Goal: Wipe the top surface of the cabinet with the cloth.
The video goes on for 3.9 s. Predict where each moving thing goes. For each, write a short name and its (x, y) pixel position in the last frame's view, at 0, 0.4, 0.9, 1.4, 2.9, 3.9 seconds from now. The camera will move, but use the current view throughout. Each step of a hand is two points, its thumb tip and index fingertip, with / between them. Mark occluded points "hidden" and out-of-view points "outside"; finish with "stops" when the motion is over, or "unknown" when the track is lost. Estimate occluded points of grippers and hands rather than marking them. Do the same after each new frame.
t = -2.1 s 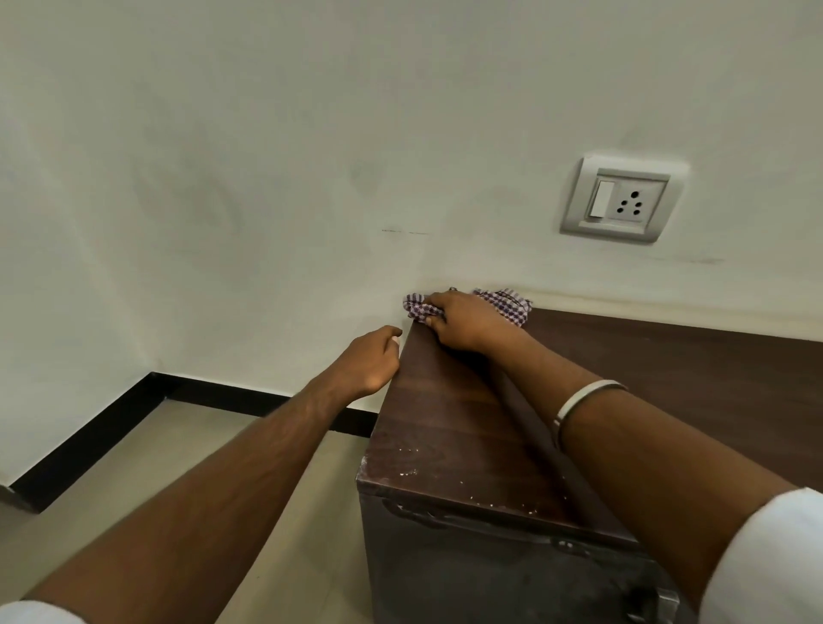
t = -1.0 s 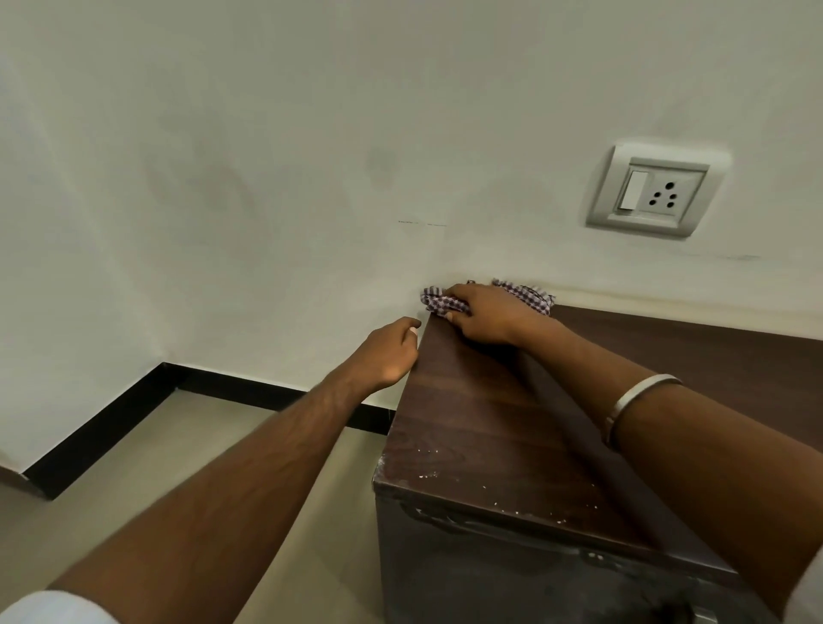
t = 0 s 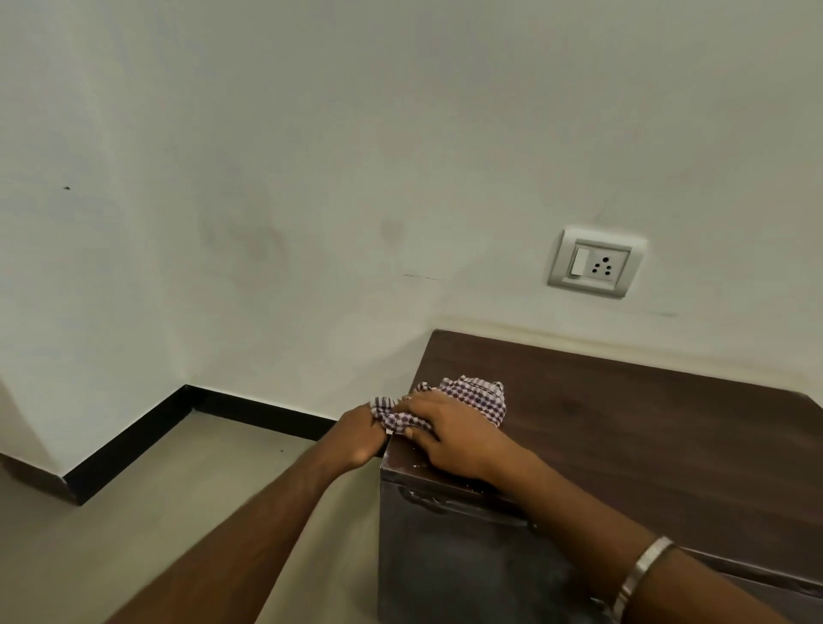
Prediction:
checkered cloth: (453, 396) (449, 411) (448, 427) (536, 460) outside outside
left hand: (387, 414)/(398, 418) (386, 427)/(397, 435) (370, 439)/(380, 439) (387, 423)/(393, 413) (545, 420)/(530, 391) outside
right hand: (404, 426)/(396, 402) (392, 441)/(383, 415) (394, 457)/(383, 428) (494, 497)/(469, 463) outside outside

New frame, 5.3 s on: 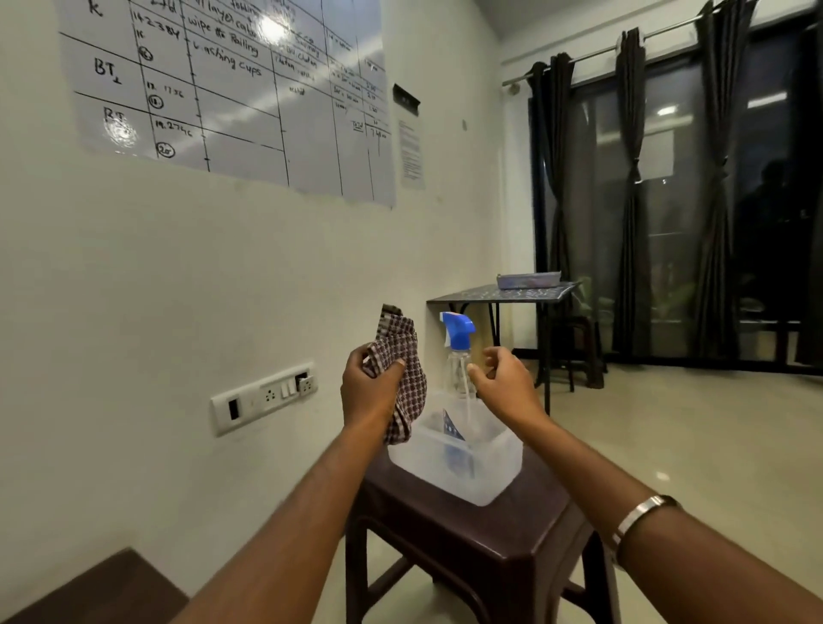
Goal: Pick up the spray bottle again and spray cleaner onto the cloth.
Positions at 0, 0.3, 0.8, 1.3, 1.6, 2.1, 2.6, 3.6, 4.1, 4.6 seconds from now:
checkered cloth: (400, 369) (391, 361) (393, 356) (319, 335) (260, 327) (157, 353) (114, 379) (120, 369) (194, 333) (344, 310)
clear spray bottle with blue nozzle: (459, 399) (460, 396) (464, 395) (432, 359) (389, 361) (279, 474) (230, 479) (251, 496) (288, 389) (429, 328)
left hand: (400, 359)/(379, 347) (391, 348)/(371, 338) (392, 339)/(372, 332) (309, 317)/(303, 314) (250, 308)/(246, 305) (142, 331)/(140, 325) (96, 355)/(93, 349) (105, 346)/(102, 340) (177, 311)/(173, 307) (333, 292)/(330, 290)
right hand: (469, 363)/(484, 350) (433, 347)/(457, 334) (436, 342)/(440, 327) (377, 287)/(385, 304) (330, 285)/(338, 299) (191, 375)/(206, 391) (144, 377)/(161, 393) (167, 400)/(183, 411) (247, 286)/(256, 299) (407, 237)/(410, 249)

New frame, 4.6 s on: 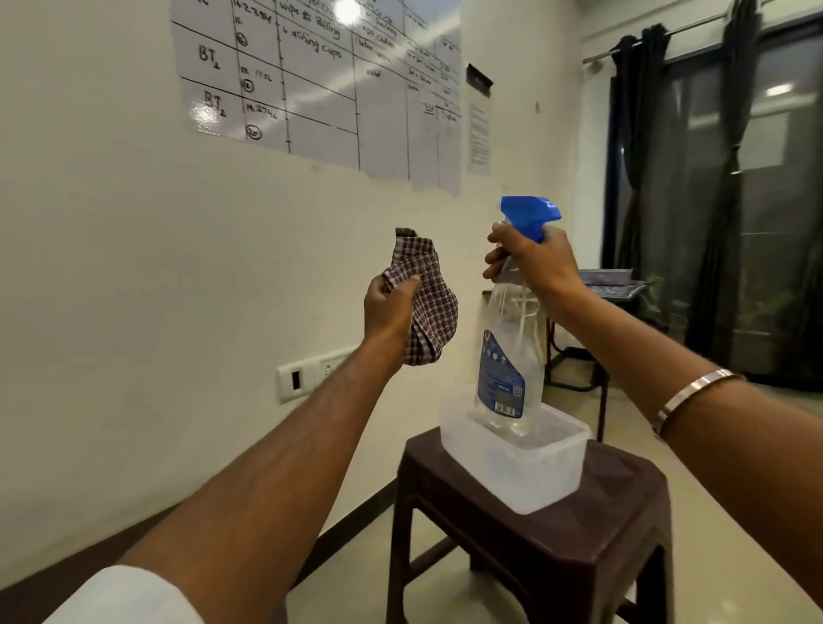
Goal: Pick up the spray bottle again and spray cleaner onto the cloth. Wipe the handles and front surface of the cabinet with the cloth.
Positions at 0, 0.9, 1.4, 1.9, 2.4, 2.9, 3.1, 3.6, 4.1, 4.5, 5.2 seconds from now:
checkered cloth: (423, 297) (477, 350) (471, 372) (450, 362) (374, 360) (215, 408) (132, 439) (19, 544) (84, 596) outside outside
clear spray bottle with blue nozzle: (513, 322) (540, 372) (537, 397) (539, 396) (539, 396) (539, 396) hidden hidden hidden hidden hidden
left hand: (415, 278)/(410, 276) (471, 332)/(461, 330) (464, 352)/(455, 350) (441, 341)/(434, 338) (368, 338)/(364, 335) (204, 372)/(205, 376) (122, 402)/(124, 405) (4, 500)/(3, 492) (50, 607)/(35, 585) outside outside
right hand: (496, 227)/(495, 238) (526, 294)/(531, 306) (511, 331)/(526, 334) (509, 292)/(523, 276) (377, 356)/(384, 349) (218, 399)/(229, 394) (150, 415)/(143, 423) (25, 529)/(41, 497) (70, 599)/(109, 556) outside/(158, 618) outside

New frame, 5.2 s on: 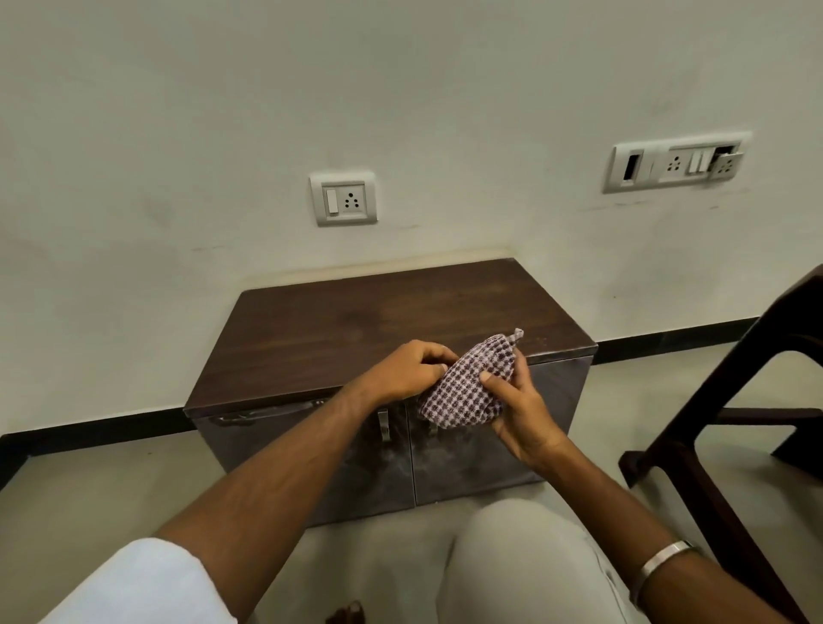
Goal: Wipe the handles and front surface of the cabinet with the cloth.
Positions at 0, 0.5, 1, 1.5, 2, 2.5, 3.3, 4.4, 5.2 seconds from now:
checkered cloth: (471, 382) (460, 435) (451, 446) (458, 446) (437, 428) (436, 436) (436, 451) (434, 444) (432, 441)
left hand: (446, 365)/(463, 362) (439, 422)/(452, 420) (422, 426)/(424, 430) (417, 432)/(428, 422) (416, 426)/(427, 426) (416, 424)/(428, 422) (416, 431)/(430, 425) (413, 419)/(428, 429) (409, 418)/(425, 424)
right hand: (479, 374)/(490, 341) (451, 416)/(459, 403) (435, 434)/(451, 409) (437, 437)/(449, 406) (423, 412)/(437, 406) (423, 420)/(439, 414) (427, 441)/(440, 432) (423, 408)/(439, 406) (422, 403)/(443, 403)

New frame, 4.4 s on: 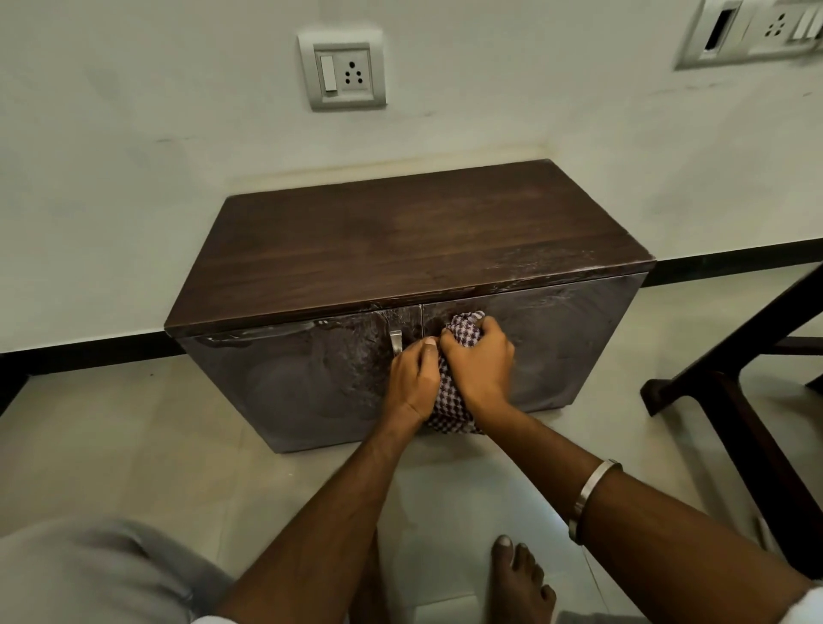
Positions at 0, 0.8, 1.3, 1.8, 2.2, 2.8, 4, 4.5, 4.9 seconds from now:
checkered cloth: (454, 369) (451, 366) (451, 362) (456, 381) (455, 383) (421, 400) (403, 377) (403, 382) (405, 396)
left hand: (431, 342)/(446, 353) (426, 340)/(442, 348) (423, 341)/(440, 351) (428, 340)/(450, 343) (431, 347)/(447, 349) (383, 354)/(388, 349) (375, 349)/(395, 349) (372, 349)/(393, 350) (363, 351)/(388, 359)
right hand: (442, 329)/(460, 327) (441, 323)/(464, 325) (443, 326)/(469, 327) (443, 362)/(465, 352) (442, 367)/(461, 358) (408, 367)/(432, 362) (391, 338)/(410, 344) (396, 343)/(402, 347) (391, 368)/(395, 363)

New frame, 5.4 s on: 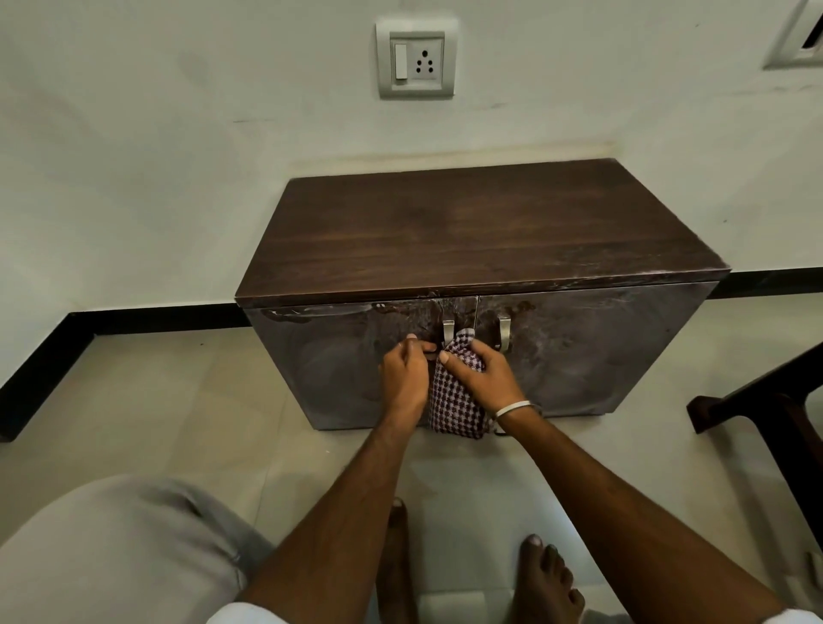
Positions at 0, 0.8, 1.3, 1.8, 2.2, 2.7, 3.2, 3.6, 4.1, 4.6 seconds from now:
checkered cloth: (459, 386) (459, 378) (454, 383) (442, 387) (442, 398) (448, 391) (450, 394) (446, 368) (456, 307) (503, 192)
left hand: (410, 336)/(436, 348) (409, 327)/(437, 349) (409, 328)/(437, 347) (408, 327)/(430, 351) (404, 329)/(425, 350) (404, 333)/(424, 350) (407, 330)/(424, 350) (407, 323)/(415, 336) (404, 272)/(411, 294) (449, 157)/(449, 167)
right hand: (440, 355)/(445, 350) (444, 338)/(447, 337) (437, 359)/(449, 349) (438, 357)/(458, 355) (434, 359)/(454, 359) (445, 358)/(462, 357) (441, 356)/(457, 353) (437, 320)/(456, 321) (443, 254)/(467, 257) (490, 141)/(518, 121)

